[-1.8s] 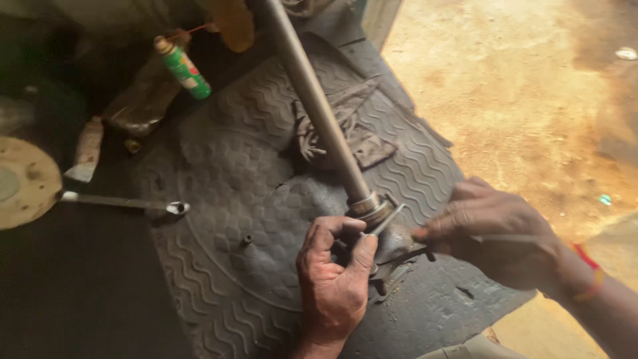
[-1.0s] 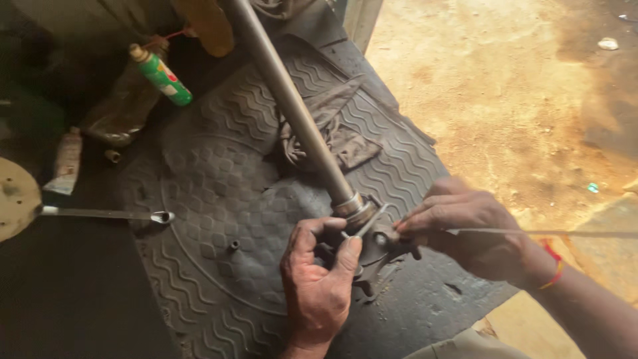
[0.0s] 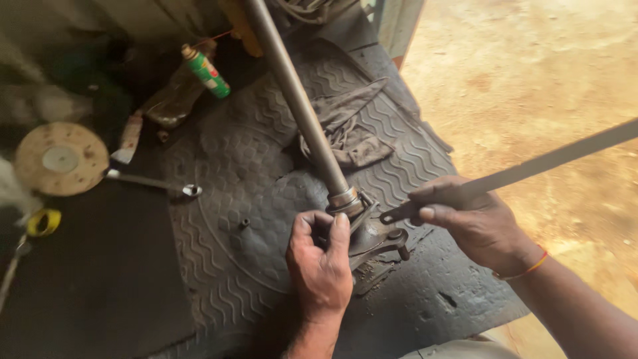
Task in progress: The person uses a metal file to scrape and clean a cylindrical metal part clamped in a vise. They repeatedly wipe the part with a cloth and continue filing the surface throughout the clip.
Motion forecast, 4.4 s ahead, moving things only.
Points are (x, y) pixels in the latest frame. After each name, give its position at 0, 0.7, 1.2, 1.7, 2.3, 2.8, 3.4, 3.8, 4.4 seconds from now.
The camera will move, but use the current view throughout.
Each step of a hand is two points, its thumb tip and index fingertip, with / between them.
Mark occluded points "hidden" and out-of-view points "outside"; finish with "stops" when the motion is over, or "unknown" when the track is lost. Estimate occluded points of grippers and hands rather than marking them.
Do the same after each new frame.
steel axle shaft with hub: (303, 115) (326, 132) (323, 144) (322, 137) (319, 140) (319, 139) (318, 138) (314, 138) (301, 134)
hacksaw blade: (528, 168) (520, 187) (510, 173) (501, 163) (543, 187) (535, 212) (517, 163) (502, 154) (474, 151)
left hand: (343, 217)/(334, 223) (359, 197)/(337, 204) (339, 213)/(340, 221) (332, 208)/(330, 214) (331, 213)/(326, 211) (331, 215)/(328, 212) (330, 219)/(327, 211) (327, 221)/(326, 210) (319, 222)/(323, 211)
right hand: (426, 212)/(417, 194) (414, 232)/(415, 227) (415, 224)/(411, 217) (412, 226)/(406, 219) (435, 227)/(427, 217) (429, 242)/(412, 236) (428, 228)/(411, 222) (423, 194)/(410, 191) (393, 206)/(386, 206)

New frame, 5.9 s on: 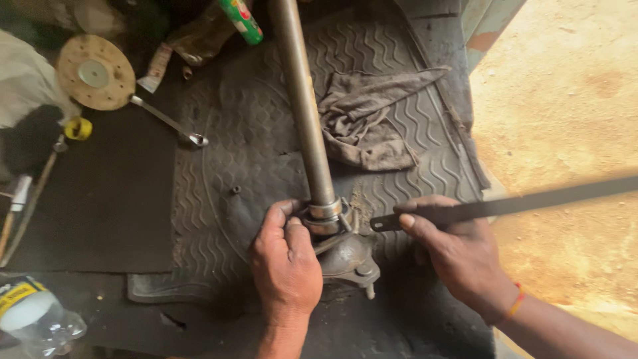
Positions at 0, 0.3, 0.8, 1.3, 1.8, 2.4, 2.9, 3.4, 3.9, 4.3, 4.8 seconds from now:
steel axle shaft with hub: (308, 120) (302, 113) (307, 115) (304, 116) (305, 112) (305, 113) (308, 108) (299, 109) (306, 107) (294, 112) (296, 119)
hacksaw blade: (518, 203) (526, 220) (531, 213) (535, 220) (547, 230) (561, 267) (580, 285) (555, 302) (536, 311) (517, 300) (506, 298)
left hand: (293, 217)/(306, 204) (293, 217)/(304, 204) (296, 217)/(306, 204) (295, 223)/(308, 209) (295, 223)/(306, 209) (296, 224)/(307, 209) (313, 203)/(306, 196) (304, 71)/(313, 98) (269, 61)/(320, 115) (255, 62)/(313, 113) (303, 281)/(301, 223)
right hand: (405, 219)/(400, 212) (400, 230)/(394, 223) (385, 231)/(379, 224) (387, 229)/(382, 223) (400, 232)/(392, 227) (410, 258)/(401, 247) (441, 255)/(432, 241) (426, 254)/(422, 240) (415, 263)/(412, 249) (418, 262)/(413, 246) (419, 268)/(413, 252)

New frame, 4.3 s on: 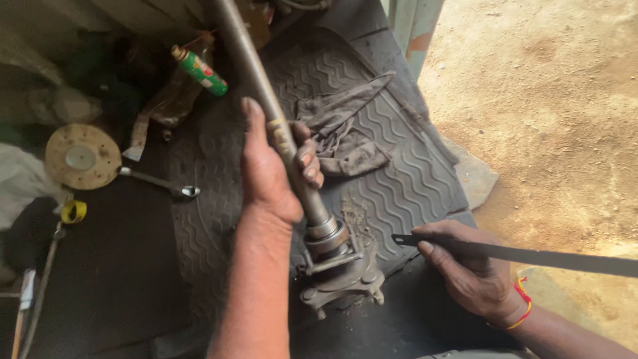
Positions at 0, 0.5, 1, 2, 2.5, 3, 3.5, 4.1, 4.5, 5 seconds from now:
steel axle shaft with hub: (282, 138) (285, 144) (292, 141) (292, 143) (292, 144) (292, 146) (290, 147) (285, 147) (290, 147) (299, 143)
hacksaw blade: (523, 256) (513, 257) (509, 247) (469, 258) (516, 238) (502, 251) (500, 285) (507, 232) (504, 279) (504, 257)
left hand: (239, 102)/(299, 134) (327, 289)/(311, 238) (333, 282)/(313, 245) (334, 267)/(313, 254) (335, 264)/(313, 252) (335, 264)/(315, 254) (330, 266)/(313, 256) (327, 267)/(311, 260) (331, 267)/(315, 257) (335, 262)/(320, 252)
right hand: (427, 247)/(418, 234) (429, 252)/(420, 239) (429, 254)/(420, 241) (394, 269)/(386, 261) (391, 272)/(378, 261) (390, 291)/(383, 286) (377, 299)/(364, 290) (408, 259)/(396, 242) (414, 295)/(405, 282) (411, 269)/(405, 258)

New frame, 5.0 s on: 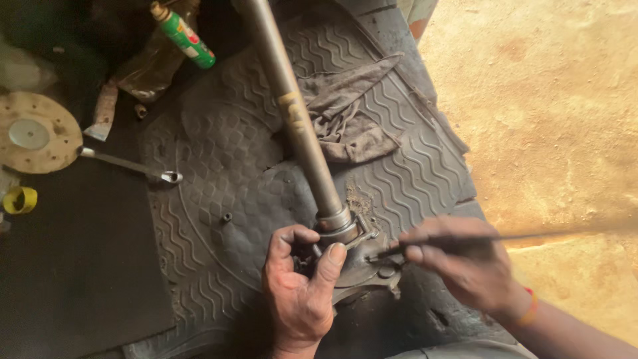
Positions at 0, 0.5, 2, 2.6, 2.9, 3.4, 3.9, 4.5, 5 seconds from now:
hacksaw blade: (508, 236) (511, 233) (561, 217) (527, 221) (516, 227) (500, 257) (499, 307) outside (514, 316)
right hand: (413, 254)/(406, 243) (414, 251)/(406, 242) (449, 240)/(440, 230) (430, 245)/(420, 234) (416, 258)/(407, 248) (411, 285)/(398, 276) (399, 312)/(392, 294) (374, 336)/(369, 326) (396, 288)/(396, 278)

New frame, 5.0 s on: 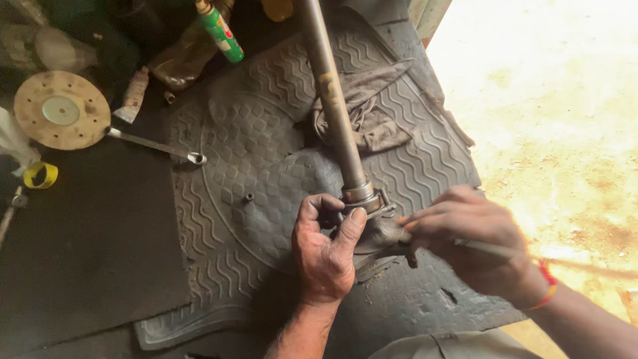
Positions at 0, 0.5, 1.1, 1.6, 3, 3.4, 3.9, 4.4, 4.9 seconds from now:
hacksaw blade: (518, 255) (519, 270) (524, 242) (516, 229) (547, 214) (519, 186) (523, 187) (522, 182) (536, 199)
right hand: (413, 245)/(415, 234) (416, 255)/(410, 244) (405, 254)/(399, 237) (396, 243)/(391, 235) (425, 228)/(414, 220) (424, 226)/(413, 220) (418, 232)/(410, 225) (415, 218)/(406, 211) (424, 223)/(413, 212)

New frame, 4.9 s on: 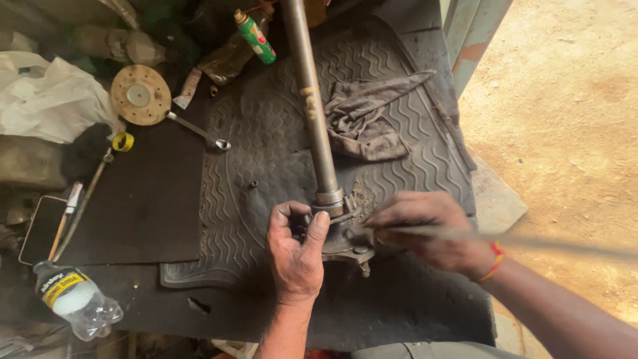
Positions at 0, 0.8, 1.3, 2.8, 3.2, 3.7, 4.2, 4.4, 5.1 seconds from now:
steel axle shaft with hub: (313, 110) (292, 108) (298, 108) (315, 104) stops
hacksaw blade: (508, 239) (404, 316) (373, 339) (363, 341) (377, 347) (483, 248) (410, 159) (418, 162) (363, 193)
dirty grey rag: (365, 120) (365, 120) (365, 120) (365, 120) (365, 120) (365, 120) (365, 120) (365, 120) (259, 218)
left hand: (324, 215)/(309, 211) (312, 214)/(304, 210) (311, 215)/(308, 208) (319, 204)/(315, 203) (316, 204)/(313, 202) (317, 207)/(316, 208) (297, 165)/(295, 156) (321, 148)/(325, 117) (236, 238)/(237, 228)
right hand: (383, 238)/(373, 225) (362, 272)/(333, 242) (358, 289)/(324, 250) (356, 263)/(337, 233) (349, 261)/(339, 233) (401, 239)/(404, 227) (406, 211)/(420, 222) (409, 210)/(429, 233) (359, 273)/(369, 233)

